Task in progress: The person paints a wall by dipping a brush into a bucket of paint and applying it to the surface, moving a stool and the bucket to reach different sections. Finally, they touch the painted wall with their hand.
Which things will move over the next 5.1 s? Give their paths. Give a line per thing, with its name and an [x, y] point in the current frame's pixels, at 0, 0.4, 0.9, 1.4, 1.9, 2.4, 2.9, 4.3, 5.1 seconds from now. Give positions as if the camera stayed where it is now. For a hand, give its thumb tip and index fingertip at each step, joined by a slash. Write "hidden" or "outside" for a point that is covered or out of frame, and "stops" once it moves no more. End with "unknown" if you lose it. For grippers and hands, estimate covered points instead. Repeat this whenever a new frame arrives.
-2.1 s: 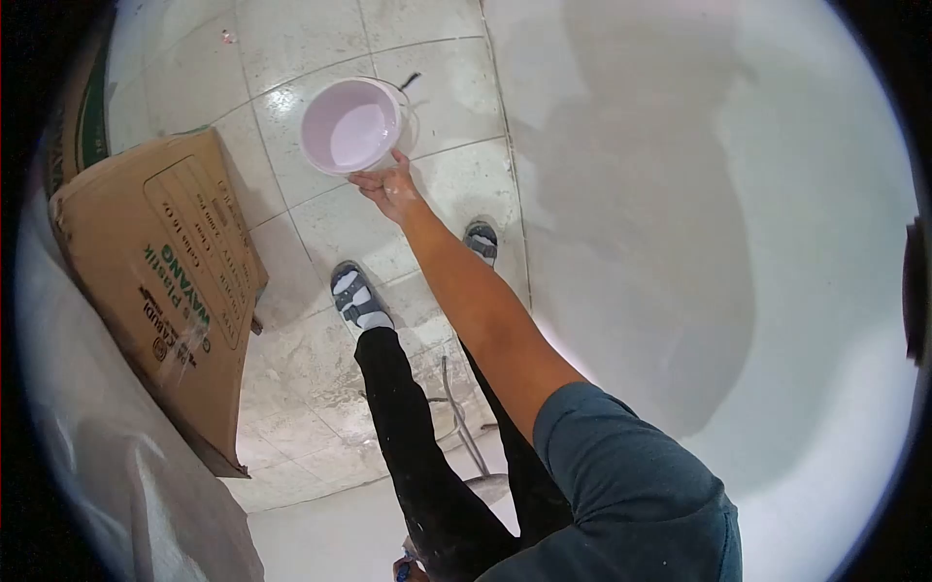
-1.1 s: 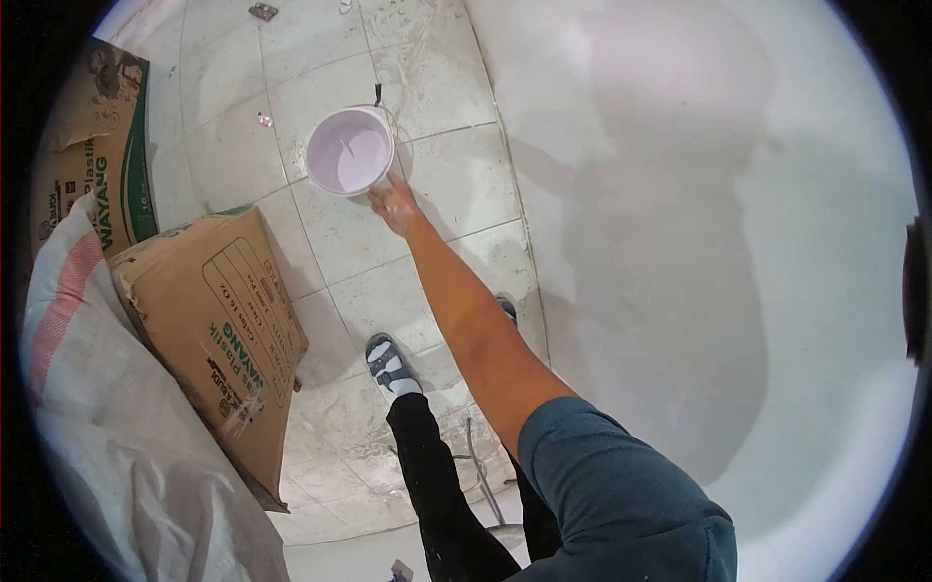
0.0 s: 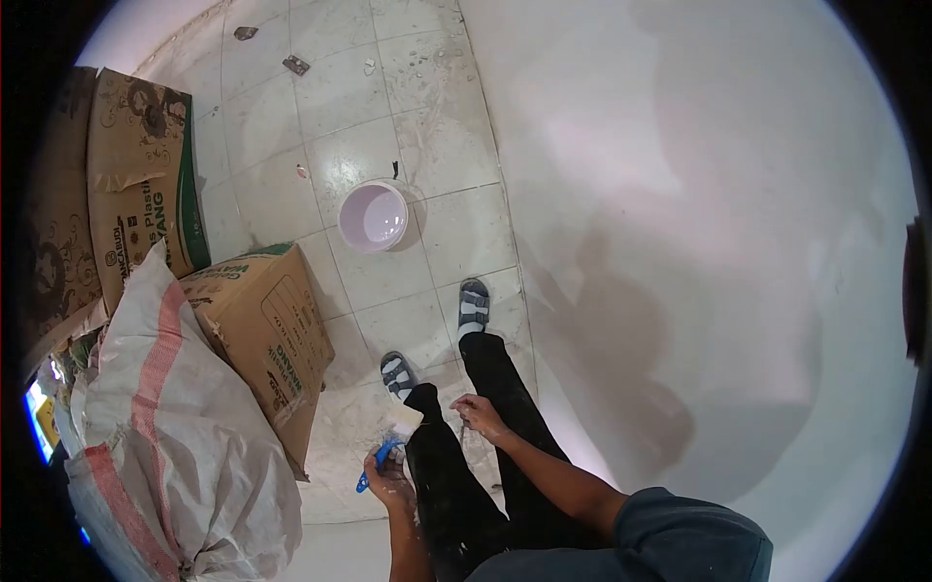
white paint bucket: [374, 217] [374, 217] [374, 217] [383, 236] stops
blue-handled paintbrush: [387, 447] [343, 313] [338, 357] [330, 303] [375, 242] [376, 236] [347, 247] [342, 251] [564, 272]
left hand: [369, 456]/[377, 451] [335, 329]/[334, 330] [326, 370]/[329, 367] [323, 314]/[324, 313] [373, 245]/[369, 243] [375, 238]/[370, 235] [326, 263]/[331, 257] [331, 249]/[337, 244] [564, 267]/[563, 262]
right hand: [457, 404]/[452, 408] [443, 405]/[440, 409] [388, 253]/[411, 246] [394, 260]/[403, 252] [413, 326]/[417, 323] [404, 342]/[403, 335] [406, 344]/[407, 338] [396, 339]/[395, 333] [434, 404]/[429, 394]

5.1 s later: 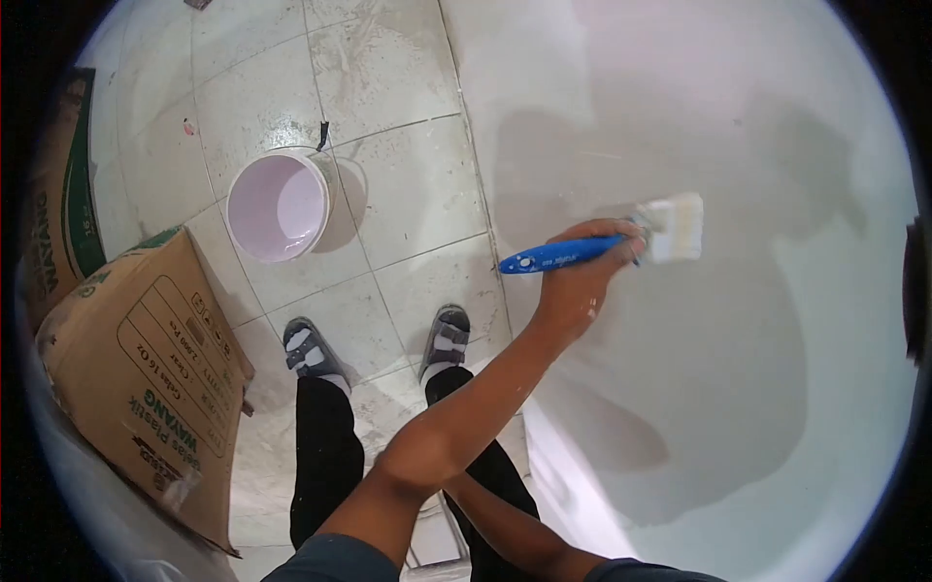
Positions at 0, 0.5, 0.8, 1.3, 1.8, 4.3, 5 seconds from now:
blue-handled paintbrush: [609, 244] [672, 320] [527, 164] [515, 200] [518, 248] [601, 346] [483, 230]
left hand: [610, 234]/[604, 222] [661, 303]/[664, 294] [555, 165]/[553, 160] [552, 203]/[553, 196] [550, 247]/[555, 243] [610, 349]/[611, 345] [509, 226]/[511, 228]
right hand: [379, 458]/[371, 440] [473, 500]/[468, 481] [502, 519]/[506, 497] [494, 519]/[499, 498] [500, 519]/[505, 495] [507, 514]/[512, 489] [507, 513]/[515, 499]

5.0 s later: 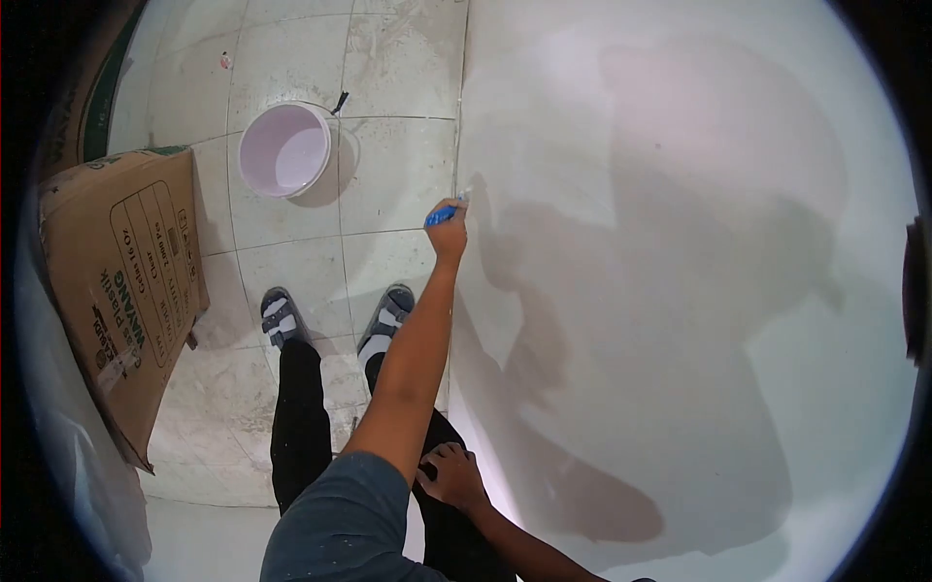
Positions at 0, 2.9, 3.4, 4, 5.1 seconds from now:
blue-handled paintbrush: [449, 211] [536, 284] [503, 330] [485, 266] [507, 296]
left hand: [470, 213]/[471, 215] [550, 289]/[554, 284] [517, 334]/[518, 332] [496, 266]/[498, 262] [517, 301]/[522, 301]

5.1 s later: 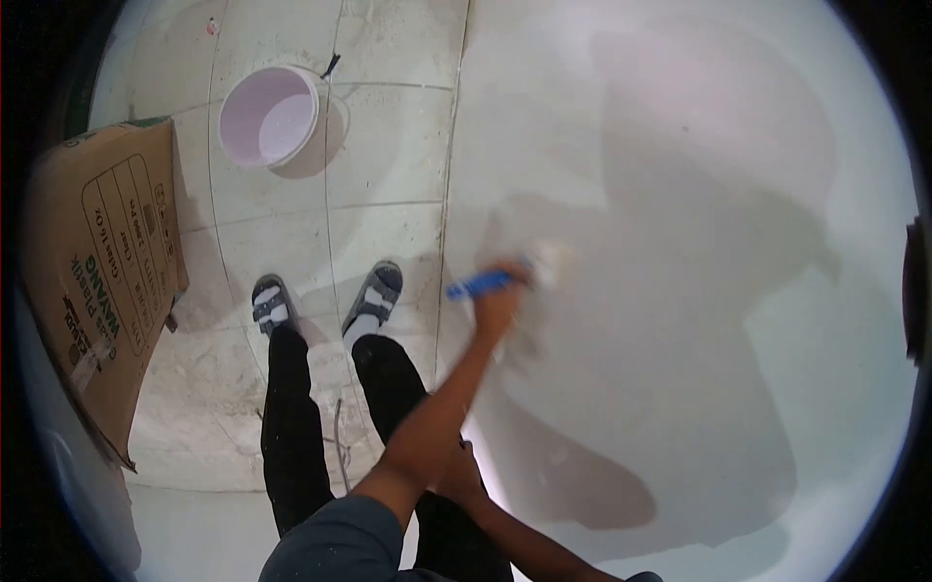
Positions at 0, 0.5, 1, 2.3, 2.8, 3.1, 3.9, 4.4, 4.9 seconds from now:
white paint bucket: [271, 116] [271, 116] [271, 116] [261, 119] [308, 240] [314, 302] stops
blue-handled paintbrush: [505, 278] [544, 300] [629, 406] [198, 540] [171, 497] [204, 463] [308, 292] [304, 283] [286, 341]
left hand: [517, 284]/[522, 284] [557, 306]/[555, 308] [615, 328]/[610, 318] [199, 532]/[197, 534] [179, 491]/[175, 495] [211, 456]/[204, 454] [308, 296]/[301, 296] [303, 288]/[296, 286] [267, 352]/[274, 343]
right hand: [419, 467]/[425, 446] [420, 460]/[428, 445] [420, 459]/[423, 442] [288, 121]/[298, 121] [310, 257]/[314, 259] [336, 322]/[353, 318] [339, 331]/[352, 310] [340, 333]/[350, 311] [358, 417]/[361, 397]

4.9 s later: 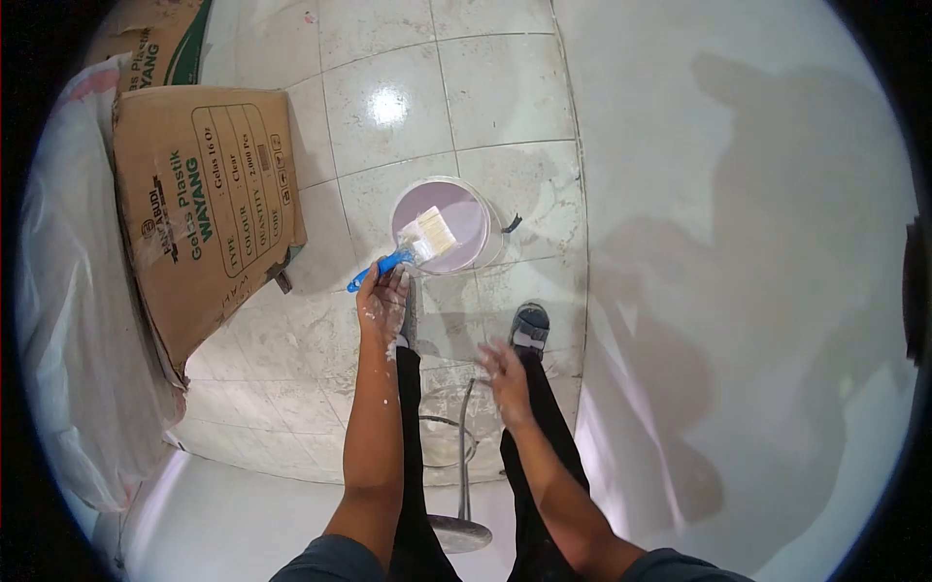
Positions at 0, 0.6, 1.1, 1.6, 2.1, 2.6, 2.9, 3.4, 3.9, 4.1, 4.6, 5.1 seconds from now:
blue-handled paintbrush: [402, 253] [431, 209] [438, 243] [441, 253] [593, 270] [720, 285] [643, 246] [658, 240] [722, 262] [754, 252] [808, 248] [825, 162]
left hand: [377, 263]/[387, 256] [432, 212]/[423, 208] [430, 244]/[431, 240] [429, 253]/[429, 249] [589, 272]/[566, 240] [726, 288]/[731, 278] [662, 259]/[661, 255] [674, 248]/[671, 246] [723, 271]/[725, 263] [755, 264]/[762, 260] [824, 252]/[829, 257] [827, 157]/[830, 168]
right hand: [486, 358]/[493, 340] [456, 389]/[457, 369] [453, 391]/[454, 369] [459, 392]/[460, 370] [547, 480]/[550, 458] [539, 509]/[558, 481] [545, 505]/[561, 479] [549, 502]/[559, 477] [554, 504]/[563, 479] [555, 502]/[565, 482] [555, 502]/[564, 474] [551, 503]/[565, 482]

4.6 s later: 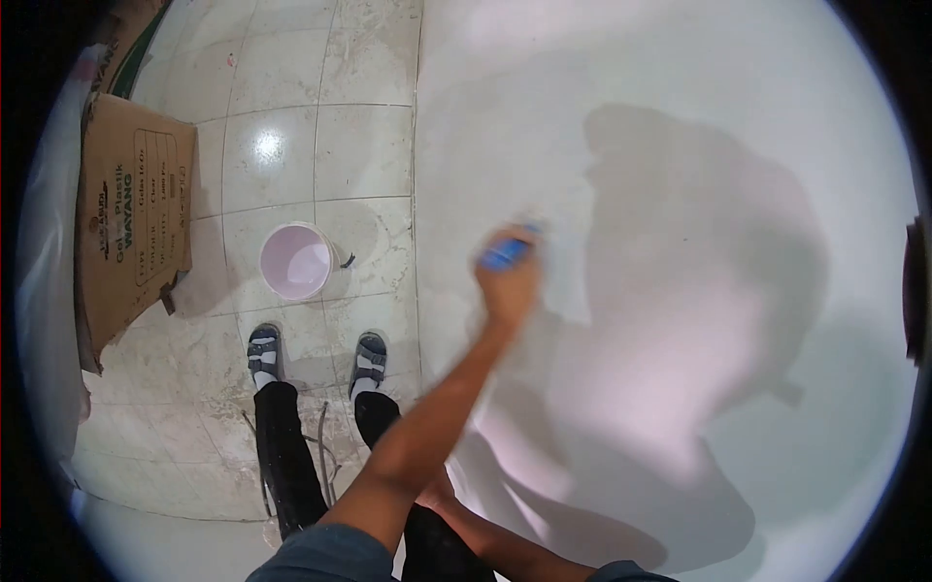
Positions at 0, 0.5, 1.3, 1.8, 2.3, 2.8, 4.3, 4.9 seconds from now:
blue-handled paintbrush: [513, 249] [529, 195] [478, 185] [582, 133] [498, 217] [415, 255] [510, 369] [501, 340]
left hand: [531, 250]/[532, 252] [534, 191]/[532, 197] [485, 179]/[480, 176] [590, 146]/[585, 136] [520, 216]/[519, 210] [433, 254]/[431, 252] [520, 366]/[519, 366] [511, 341]/[512, 343]
right hand: [399, 482]/[402, 458] [392, 478]/[401, 460] [385, 483]/[394, 463] [364, 493]/[374, 475] [374, 492]/[385, 476] [377, 483]/[386, 464] [390, 484]/[398, 466] [397, 482]/[404, 459]

